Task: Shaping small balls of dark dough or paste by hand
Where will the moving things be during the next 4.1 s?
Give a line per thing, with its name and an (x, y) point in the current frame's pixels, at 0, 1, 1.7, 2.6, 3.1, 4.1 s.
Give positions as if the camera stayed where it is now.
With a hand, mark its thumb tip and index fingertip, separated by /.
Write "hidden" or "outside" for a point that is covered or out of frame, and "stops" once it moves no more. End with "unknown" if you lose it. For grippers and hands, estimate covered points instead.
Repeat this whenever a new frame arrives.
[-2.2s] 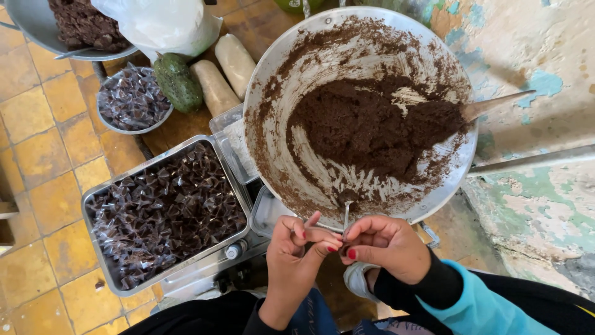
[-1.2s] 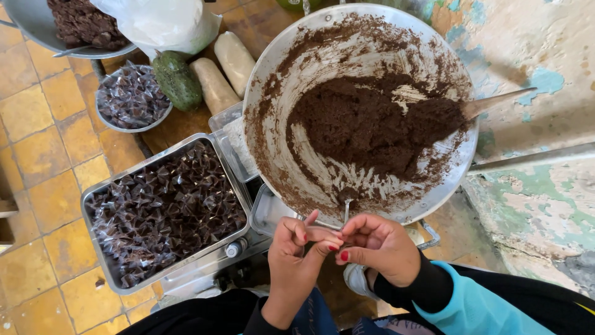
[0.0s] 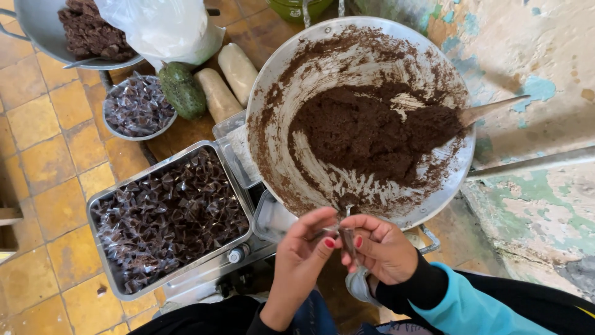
dark paste in clear plastic wrapper: (347, 239) (326, 235) (336, 243) (340, 241) (340, 241) (275, 266)
left hand: (335, 242)/(332, 213) (320, 229)/(326, 226) (331, 243)/(332, 234) (336, 243)/(338, 233) (334, 243)/(335, 232) (272, 268)/(271, 260)
right hand: (354, 241)/(342, 227) (348, 268)/(339, 257) (347, 253)/(345, 247) (346, 244)/(347, 236) (344, 245)/(346, 238) (281, 272)/(278, 261)

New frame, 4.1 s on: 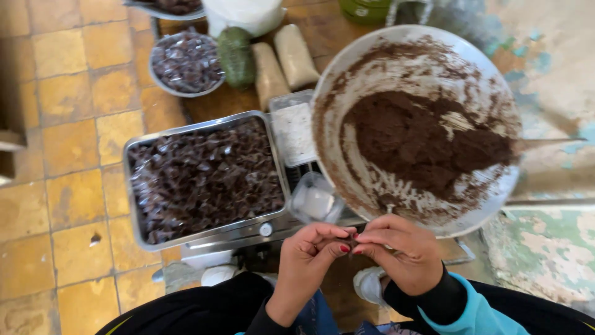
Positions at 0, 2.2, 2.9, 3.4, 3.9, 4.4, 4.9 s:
small metal spoon: (390, 208) (390, 208) (390, 208) (390, 208) (390, 208) (388, 201) (424, 184)
clear plastic wrapper with dark paste ball: hidden hidden hidden (317, 210) (383, 231) (350, 206) (360, 215)
left hand: (347, 243)/(346, 236) outside unknown
right hand: (359, 248)/(357, 238) (295, 203)/(307, 188) (292, 200)/(297, 194) (327, 203)/(322, 205) (392, 240)/(387, 241) (397, 195)/(391, 195) (439, 177)/(427, 182)

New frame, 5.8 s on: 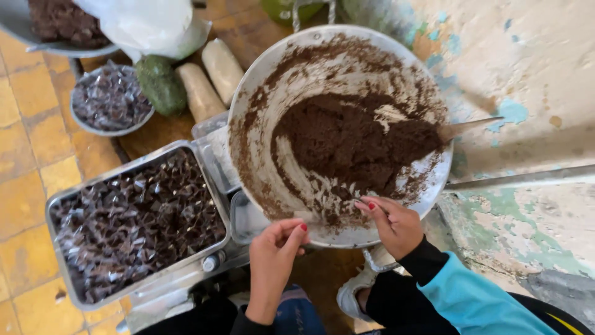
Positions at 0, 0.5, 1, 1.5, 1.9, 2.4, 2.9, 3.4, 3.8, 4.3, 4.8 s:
small metal spoon: (359, 201) (332, 223) (321, 233) (322, 234) (346, 217) (355, 182) (342, 193) (340, 215) (327, 225) (337, 233) (325, 229)
clear plastic wrapper with dark paste ball: (306, 220) (295, 210) (298, 209) (302, 214) (307, 217) (295, 209) (294, 207) (296, 205) (296, 209) stops
left hand: (301, 225)/(304, 222) (291, 215)/(293, 219) (294, 222)/(299, 208) (302, 223)/(313, 227) (296, 222)/(304, 210) (281, 218)/(285, 200) stops
right hand: (373, 207)/(363, 196) (364, 261)/(351, 239) (342, 269)/(331, 247) (336, 275)/(329, 247) (388, 256)/(373, 234) (361, 200)/(352, 189) (349, 198)/(341, 194) (374, 229)/(353, 219) (358, 263)/(339, 241) (374, 256)/(357, 237) (360, 262)/(344, 245)

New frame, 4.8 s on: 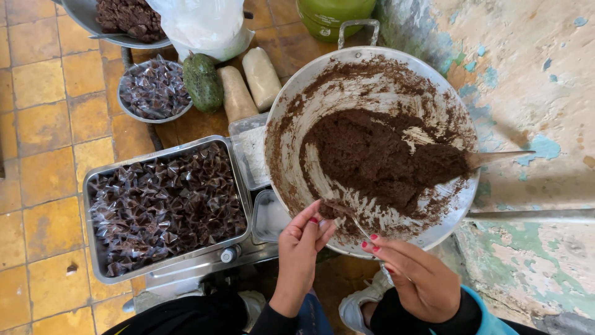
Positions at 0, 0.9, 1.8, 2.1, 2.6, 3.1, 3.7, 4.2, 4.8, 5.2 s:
small metal spoon: (363, 231) (355, 236) (351, 237) (349, 239) (333, 249) (335, 256) (373, 235) (376, 220) (351, 241) (351, 241)
clear plastic wrapper with dark paste ball: (328, 212) (320, 212) (321, 212) (322, 214) (317, 214) (318, 215) (322, 219) (323, 219) (332, 231) (341, 236)
left hand: (315, 219)/(316, 202) (308, 220)/(309, 202) (308, 222)/(311, 204) (310, 223)/(312, 204) (303, 221)/(304, 200) (304, 221)/(308, 201) (303, 220)/(309, 203) (307, 221)/(311, 204) (318, 226)/(324, 210) (325, 232)/(331, 216)
right hand: (391, 268)/(376, 250) (406, 265)/(391, 245) (409, 266)/(394, 248) (413, 265)/(397, 247) (399, 283)/(383, 269) (396, 284)/(380, 267) (446, 247)/(423, 236) (386, 233)/(372, 228) (353, 248)/(358, 232) (346, 254)/(349, 227)

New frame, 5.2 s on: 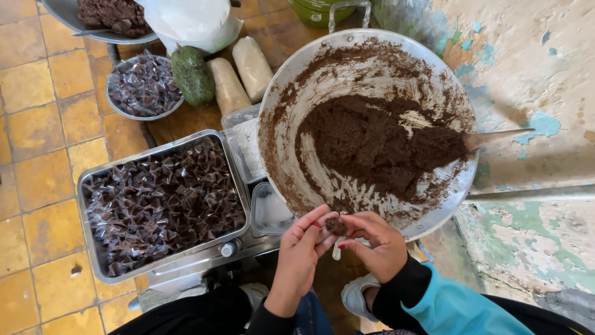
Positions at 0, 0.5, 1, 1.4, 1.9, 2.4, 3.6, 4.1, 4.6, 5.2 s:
clear plastic wrapper with dark paste ball: (336, 226) (334, 228) (339, 231) (340, 233) (339, 233) (342, 236) (346, 231) (347, 231) (348, 231) (342, 222)
left hand: (319, 223)/(325, 207) (320, 225)/(326, 206) (324, 229)/(332, 209) (326, 229)/(338, 212) (325, 230)/(338, 214) (327, 230)/(340, 215) (352, 241)/(352, 219) (347, 236)/(352, 220) (342, 232)/(349, 220) (330, 228)/(338, 215)
right hand: (341, 244)/(343, 217) (344, 243)/(341, 221) (355, 240)/(349, 241) (352, 237)/(352, 240) (354, 248)/(349, 234) (353, 245)/(352, 242) (351, 239)/(352, 217) (350, 239)/(353, 219) (349, 239)/(352, 220) (342, 259)/(350, 221)

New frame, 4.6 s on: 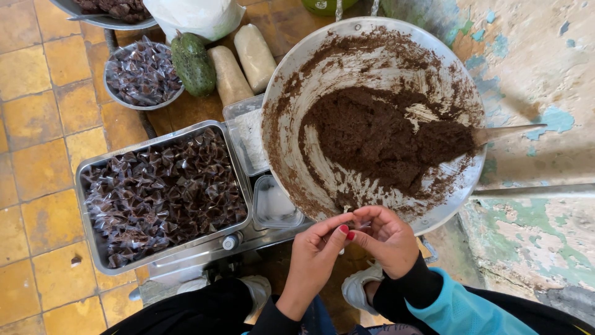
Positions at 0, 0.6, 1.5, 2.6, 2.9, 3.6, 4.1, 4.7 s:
left hand: (345, 228)/(353, 215) (333, 223)/(341, 210) (342, 229)/(351, 215) (342, 231)/(351, 215) (343, 231)/(353, 217) (345, 233)/(356, 219) (334, 227)/(336, 198) (349, 237)/(337, 203)
right hand: (352, 234)/(355, 215) (344, 254)/(353, 216) (355, 240)/(355, 219) (351, 244)/(353, 225) (354, 242)/(358, 233) (354, 247)/(354, 229) (358, 234)/(359, 221) (359, 229)/(359, 216)

